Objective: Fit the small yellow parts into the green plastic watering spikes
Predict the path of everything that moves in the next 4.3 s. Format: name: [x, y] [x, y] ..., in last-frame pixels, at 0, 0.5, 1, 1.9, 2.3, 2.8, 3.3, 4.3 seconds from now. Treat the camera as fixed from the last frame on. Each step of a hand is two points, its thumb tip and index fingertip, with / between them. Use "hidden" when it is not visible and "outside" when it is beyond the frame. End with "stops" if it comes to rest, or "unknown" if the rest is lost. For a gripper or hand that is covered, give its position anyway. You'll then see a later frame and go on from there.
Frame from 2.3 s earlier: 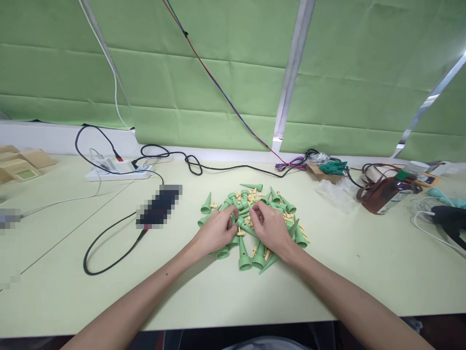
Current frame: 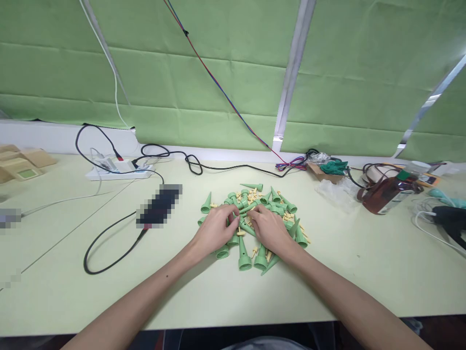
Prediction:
small yellow valve part: hidden hidden hidden [242, 213] [242, 212] [242, 213] [245, 213] [251, 207]
left hand: [238, 217]/[239, 220] [238, 217]/[239, 220] [237, 217]/[239, 220] [240, 214]/[245, 208] [242, 216]/[247, 207] [241, 216]/[246, 211] [243, 214]/[246, 215] [244, 219]/[238, 226]
right hand: [254, 218]/[248, 218] [253, 218]/[250, 220] [252, 219]/[250, 219] [248, 214]/[245, 213] [246, 214]/[243, 213] [246, 214]/[242, 212] [248, 213]/[245, 213] [252, 207]/[250, 211]

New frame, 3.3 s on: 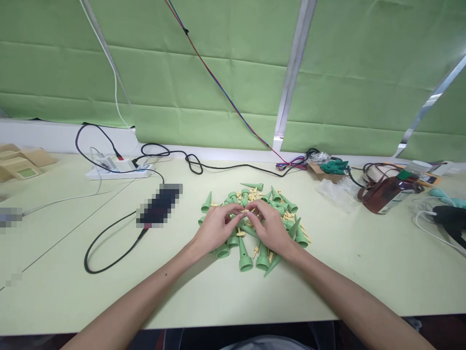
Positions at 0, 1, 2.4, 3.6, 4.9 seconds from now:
green plastic watering spike: [232, 234] [232, 236] [233, 209] hidden [230, 210]
left hand: [243, 214]/[247, 214] [245, 218]/[239, 226] [237, 211]/[234, 204] unknown

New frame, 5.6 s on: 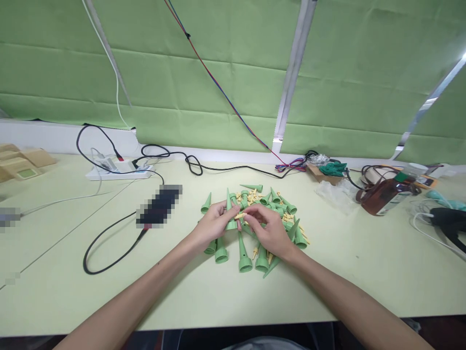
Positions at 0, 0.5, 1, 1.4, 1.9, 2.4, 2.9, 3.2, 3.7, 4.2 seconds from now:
right hand: [246, 216]/[242, 217] [246, 215]/[243, 217] [247, 215]/[245, 221] [247, 215]/[247, 223] [247, 215]/[250, 226] [247, 213]/[246, 220] [243, 220]/[240, 221] [242, 220]/[242, 227] [242, 221]/[242, 234] [241, 222]/[239, 224]

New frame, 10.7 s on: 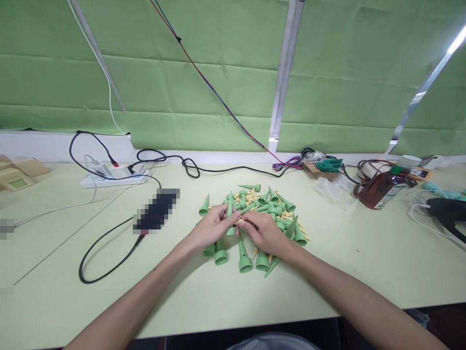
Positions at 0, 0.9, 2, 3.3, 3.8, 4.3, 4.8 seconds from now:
right hand: [240, 222]/[240, 234] [241, 222]/[239, 228] [240, 221]/[239, 227] [239, 222]/[239, 233] [238, 221]/[238, 231] [238, 219]/[238, 230] [237, 219]/[234, 219]

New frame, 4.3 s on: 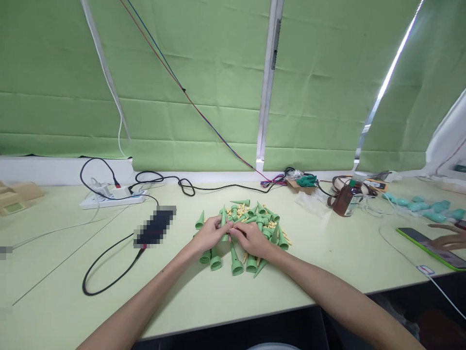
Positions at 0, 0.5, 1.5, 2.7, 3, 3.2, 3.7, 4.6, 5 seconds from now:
right hand: [232, 229]/[232, 240] [231, 229]/[228, 230] [234, 232]/[232, 233] [233, 232]/[235, 241] stops

